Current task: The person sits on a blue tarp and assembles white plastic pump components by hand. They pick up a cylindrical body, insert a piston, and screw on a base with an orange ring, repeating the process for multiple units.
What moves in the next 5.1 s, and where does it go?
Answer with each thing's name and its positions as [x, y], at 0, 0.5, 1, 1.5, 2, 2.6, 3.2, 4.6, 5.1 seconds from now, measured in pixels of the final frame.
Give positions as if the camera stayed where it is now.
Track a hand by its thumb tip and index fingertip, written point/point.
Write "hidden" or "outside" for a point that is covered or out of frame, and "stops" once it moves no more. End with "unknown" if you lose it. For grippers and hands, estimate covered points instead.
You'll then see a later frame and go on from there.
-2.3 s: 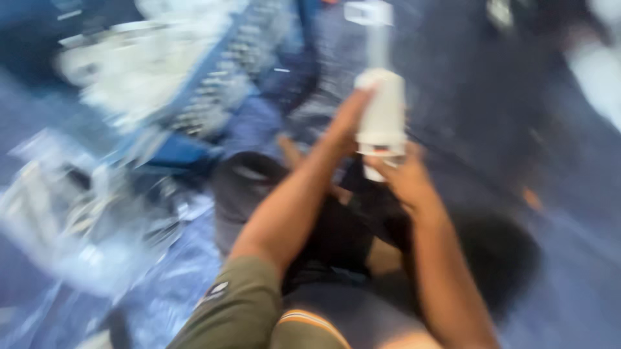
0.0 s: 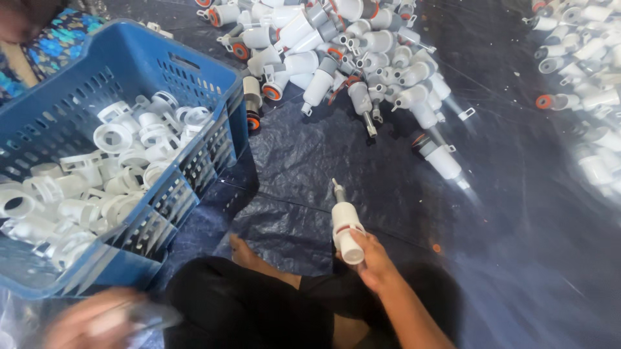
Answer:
white pump assembly with white threaded base: [346, 225] [325, 207] [310, 201] [299, 207] [306, 209] [306, 216] [321, 205] [339, 196] [336, 194]
black rubber washer ring: [155, 316] [324, 228] [305, 218] [297, 218] [298, 219] [303, 223] [323, 207] [342, 197] [336, 195]
left hand: [101, 326]/[99, 318] [316, 216]/[315, 212] [298, 211]/[297, 202] [287, 216]/[288, 206] [287, 218]/[292, 204] [287, 219]/[292, 202] [314, 204]/[311, 201] [331, 189]/[338, 181] [321, 188]/[330, 181]
right hand: [355, 230]/[349, 228] [336, 212]/[319, 212] [313, 221]/[324, 195] [305, 220]/[307, 200] [307, 217]/[308, 197] [296, 241]/[302, 208] [320, 213]/[328, 190] [329, 214]/[343, 175] [324, 203]/[345, 174]

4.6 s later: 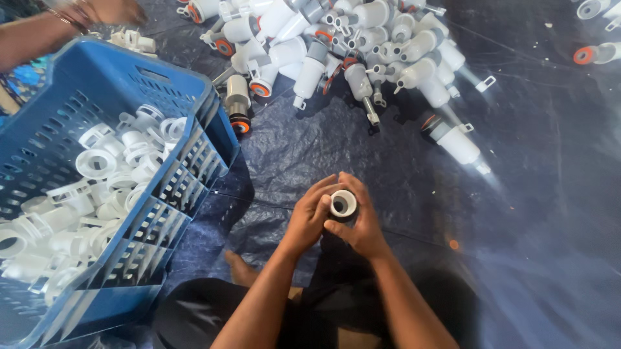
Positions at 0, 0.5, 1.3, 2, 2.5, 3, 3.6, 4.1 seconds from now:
white pump assembly with white threaded base: [341, 204] [336, 202] [334, 196] [336, 210] [335, 216] [332, 185] [330, 211] [338, 217]
black rubber washer ring: [343, 205] [336, 203] [334, 197] [336, 211] [336, 216] [335, 200] [336, 216] [342, 219]
left hand: [330, 197]/[340, 186] [320, 196]/[331, 186] [318, 198]/[324, 184] [319, 197]/[326, 188] [320, 204]/[320, 198] [319, 203]/[317, 181] [325, 210]/[329, 194] [329, 217]/[332, 195]
right hand: [328, 225]/[345, 179] [323, 212]/[345, 181] [325, 211]/[339, 174] [346, 215]/[338, 184] [347, 203]/[342, 190] [358, 205]/[353, 182] [352, 205]/[344, 197] [353, 205]/[349, 200]

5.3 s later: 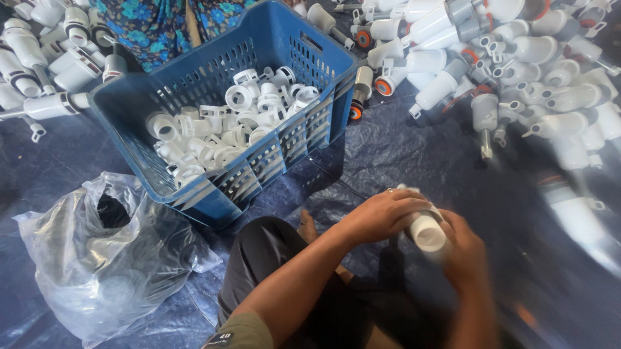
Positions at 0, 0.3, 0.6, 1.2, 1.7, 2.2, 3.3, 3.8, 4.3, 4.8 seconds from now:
white pump assembly with white threaded base: [420, 219] [405, 181] [188, 176] outside hidden hidden hidden hidden hidden hidden
black rubber washer ring: [424, 223] [396, 221] hidden hidden hidden hidden hidden hidden hidden hidden
white and grey pump body with orange ring: [362, 90] [362, 90] [362, 90] [362, 90] [362, 90] [362, 90] [380, 126] [392, 149] [405, 151] [387, 199]
left hand: [414, 218]/[429, 204] [407, 189]/[404, 176] [172, 205]/[212, 182] outside [21, 120]/[56, 124] [340, 165]/[337, 163] [370, 161]/[368, 162] [355, 164]/[357, 144] [382, 168]/[374, 154] [394, 226]/[396, 223]
right hand: [444, 218]/[437, 213] [425, 229]/[425, 204] [443, 215]/[444, 207] [403, 225]/[402, 213] [403, 227]/[405, 217] [433, 253]/[435, 240] [404, 253]/[408, 242] [409, 254]/[409, 246] [411, 244]/[411, 237] [386, 232]/[400, 207]

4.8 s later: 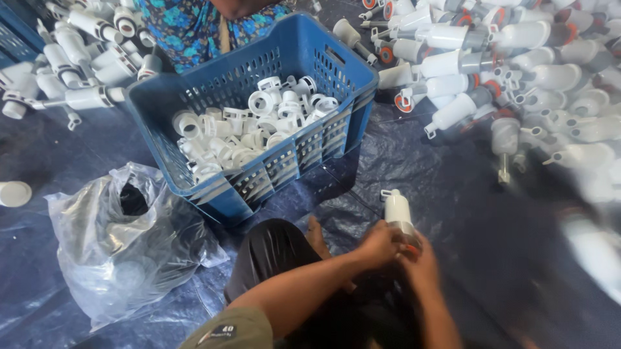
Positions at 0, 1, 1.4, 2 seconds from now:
left hand: [406, 247]/[408, 244] [417, 237]/[420, 233] [407, 242]/[419, 234] [418, 262]/[424, 248]
right hand: [397, 253]/[414, 229] [415, 242]/[424, 240] [409, 250]/[410, 234] [451, 246]/[445, 248]

